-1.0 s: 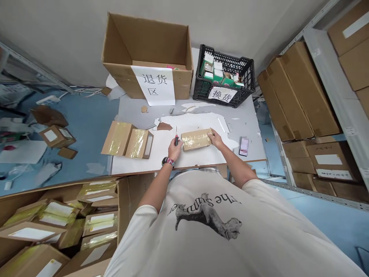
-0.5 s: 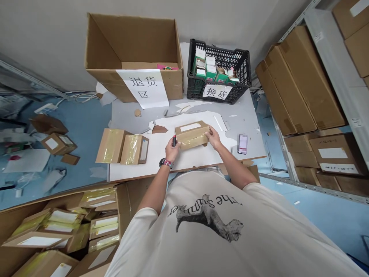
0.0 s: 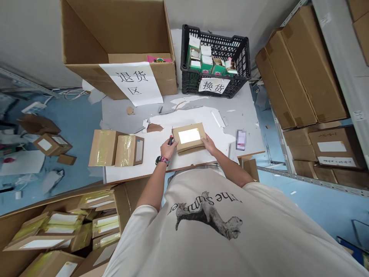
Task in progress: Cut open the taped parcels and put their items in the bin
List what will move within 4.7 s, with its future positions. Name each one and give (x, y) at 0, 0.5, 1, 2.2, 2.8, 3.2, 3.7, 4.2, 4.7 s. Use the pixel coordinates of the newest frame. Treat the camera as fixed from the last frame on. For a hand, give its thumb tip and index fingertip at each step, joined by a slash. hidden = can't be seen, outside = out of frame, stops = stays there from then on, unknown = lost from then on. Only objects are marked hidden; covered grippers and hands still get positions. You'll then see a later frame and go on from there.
red and black utility knife: (171, 140) (170, 140) (163, 146) (191, 140) (192, 138) (205, 138) (215, 138) (221, 138) (221, 137)
left hand: (177, 141)/(174, 141) (177, 144)/(174, 137) (168, 144)/(169, 145) (181, 150)/(179, 134) (181, 149)/(179, 134) (180, 149)/(179, 134) (180, 149)/(178, 133) (180, 149)/(179, 134) (187, 149)/(191, 139)
right hand: (202, 138)/(201, 133) (202, 141)/(204, 130) (206, 139)/(206, 134) (192, 143)/(191, 141) (196, 140)/(195, 139) (209, 139)/(208, 139) (219, 139)/(217, 138) (222, 140)/(221, 139) (224, 139)/(222, 136)

